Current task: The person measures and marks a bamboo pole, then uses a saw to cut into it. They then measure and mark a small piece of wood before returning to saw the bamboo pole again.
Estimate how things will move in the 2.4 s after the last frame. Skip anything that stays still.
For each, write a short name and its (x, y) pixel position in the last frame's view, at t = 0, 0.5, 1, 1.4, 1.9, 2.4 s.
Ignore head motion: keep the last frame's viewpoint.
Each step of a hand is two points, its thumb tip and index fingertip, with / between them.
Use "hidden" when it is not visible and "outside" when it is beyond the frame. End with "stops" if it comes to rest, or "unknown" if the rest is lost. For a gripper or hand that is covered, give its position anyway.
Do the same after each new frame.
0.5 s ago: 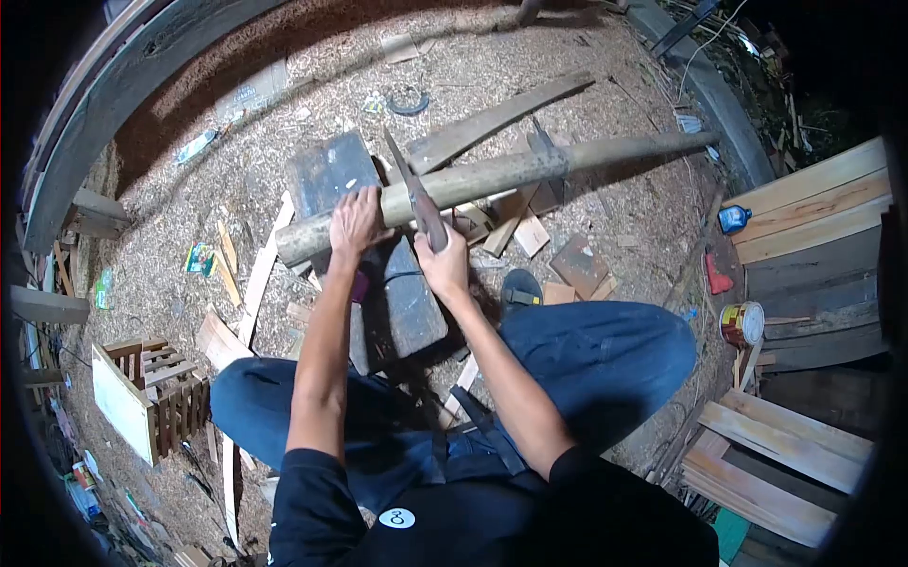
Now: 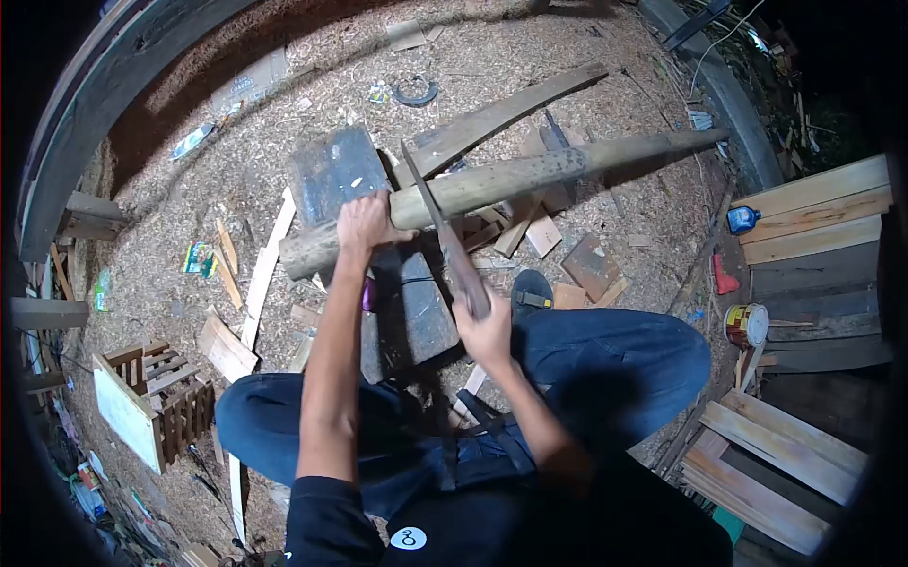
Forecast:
hand saw with wooden handle: (447, 237) (450, 243) (438, 205) (441, 208) (460, 256) (460, 259)
right hand: (459, 294)/(460, 297) (460, 297)/(461, 301) (443, 245)/(448, 250) (443, 250)/(444, 244) (461, 298)/(461, 295) (468, 314)/(467, 300)

